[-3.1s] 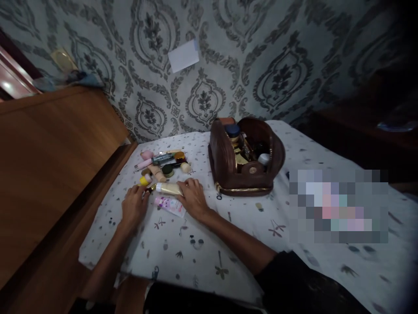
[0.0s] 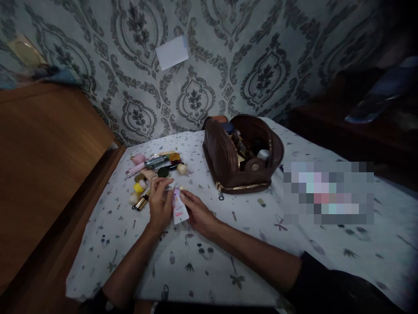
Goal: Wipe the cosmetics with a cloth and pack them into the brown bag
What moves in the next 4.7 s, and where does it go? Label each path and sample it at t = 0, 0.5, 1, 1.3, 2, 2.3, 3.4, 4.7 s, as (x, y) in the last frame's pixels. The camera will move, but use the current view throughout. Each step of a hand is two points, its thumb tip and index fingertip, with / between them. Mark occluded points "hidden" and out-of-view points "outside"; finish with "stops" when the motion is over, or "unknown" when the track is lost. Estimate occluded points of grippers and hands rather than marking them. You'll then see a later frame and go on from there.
pink and white cosmetic tube: (179, 206) (189, 192) (187, 198) (184, 205) (190, 195) (191, 191) (187, 206) (177, 199)
small white cloth: (169, 188) (171, 191) (174, 195) (167, 187) (186, 204) (194, 208) (175, 182) (167, 190)
left hand: (171, 188)/(174, 182) (180, 201)/(189, 195) (175, 196)/(178, 189) (167, 191)/(167, 182) (187, 207)/(187, 198) (193, 213)/(195, 203) (182, 182)/(174, 176) (173, 191)/(173, 182)
right hand: (178, 194)/(176, 193) (192, 182)/(188, 185) (187, 186)/(180, 188) (182, 189)/(174, 190) (189, 177)/(182, 188) (190, 180)/(183, 191) (189, 190)/(184, 183) (177, 202)/(174, 189)

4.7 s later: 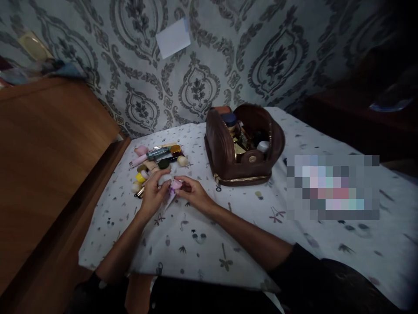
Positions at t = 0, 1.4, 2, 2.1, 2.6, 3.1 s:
pink and white cosmetic tube: (174, 188) (181, 200) (180, 204) (180, 205) (173, 199) (170, 188)
small white cloth: (165, 180) (173, 201) (154, 205) (172, 210) (159, 201) (159, 190)
left hand: (170, 180)/(170, 172) (173, 205)/(180, 200) (175, 212)/(181, 203) (173, 212)/(180, 204) (159, 203)/(162, 193) (162, 192)/(163, 183)
right hand: (173, 191)/(172, 179) (182, 205)/(181, 200) (182, 208)/(178, 204) (181, 208)/(179, 205) (177, 197)/(183, 202) (180, 192)/(183, 197)

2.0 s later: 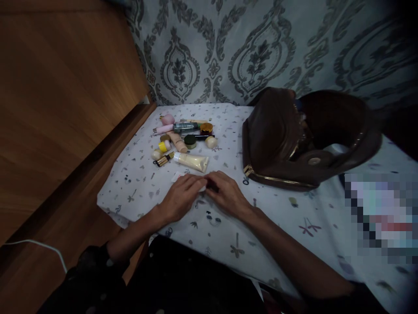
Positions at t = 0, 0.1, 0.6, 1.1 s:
pink and white cosmetic tube: (203, 183) (203, 184) (200, 177) (203, 164)
small white cloth: (179, 176) (196, 186) (187, 174) (191, 163)
left hand: (199, 189)/(208, 182) (196, 189)/(206, 183) (185, 176)/(193, 167) (193, 166)/(198, 156)
right hand: (204, 187)/(201, 183) (203, 187)/(201, 183) (205, 176)/(208, 182) (215, 172)/(213, 178)

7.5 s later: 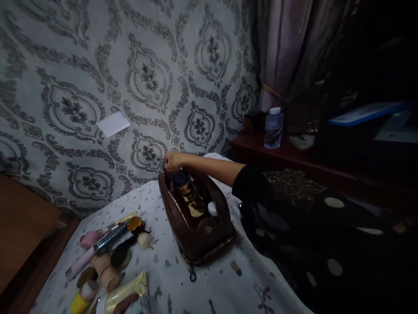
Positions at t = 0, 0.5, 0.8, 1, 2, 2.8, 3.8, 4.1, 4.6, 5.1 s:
pale yellow tube with white cap: (124, 294) (124, 294) (124, 294) (122, 297) (114, 311) outside outside outside outside outside
right hand: (170, 171)/(169, 168) (168, 162)/(164, 162) (129, 259)/(122, 260) outside/(114, 308) outside/(131, 292) outside outside outside outside outside/(128, 296)

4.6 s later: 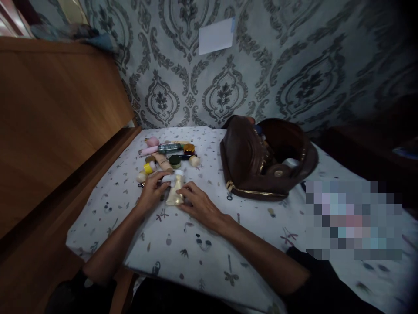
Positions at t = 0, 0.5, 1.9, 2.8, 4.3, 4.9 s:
pale yellow tube with white cap: (176, 189) (180, 198) (183, 196) (185, 199) (168, 196) (176, 200)
small white cloth: (167, 180) (173, 188) (175, 191) (178, 196) (190, 199) (161, 196)
left hand: (169, 181)/(171, 175) (173, 189)/(177, 183) (172, 195)/(179, 187) (175, 201)/(182, 191) (180, 207)/(192, 200) (153, 204)/(162, 195)
right hand: (179, 205)/(174, 195) (184, 197)/(185, 181) (188, 206)/(184, 184) (182, 209)/(184, 193) (189, 208)/(186, 199) (182, 208)/(183, 197)

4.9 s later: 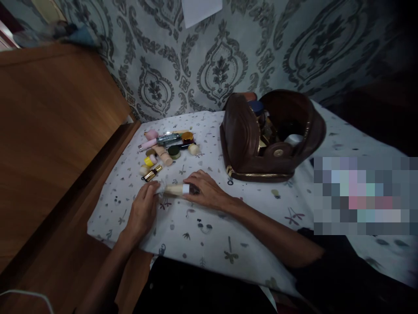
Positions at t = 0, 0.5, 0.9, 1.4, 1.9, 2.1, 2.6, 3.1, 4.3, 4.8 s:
pale yellow tube with white cap: (175, 189) (183, 190) (178, 190) (175, 190) (181, 190) (175, 190) (176, 188) (177, 189) (173, 194) (177, 197)
small white cloth: (160, 188) (178, 187) (169, 190) (158, 191) (177, 188) (160, 188) (163, 186) (169, 188) (157, 199) (172, 192)
left hand: (154, 195)/(161, 186) (172, 194)/(181, 186) (161, 199)/(168, 192) (152, 198)/(159, 189) (170, 196)/(179, 191) (154, 195)/(163, 190) (158, 191)/(165, 183) (160, 198)/(169, 190) (151, 205)/(158, 199) (172, 194)/(179, 188)

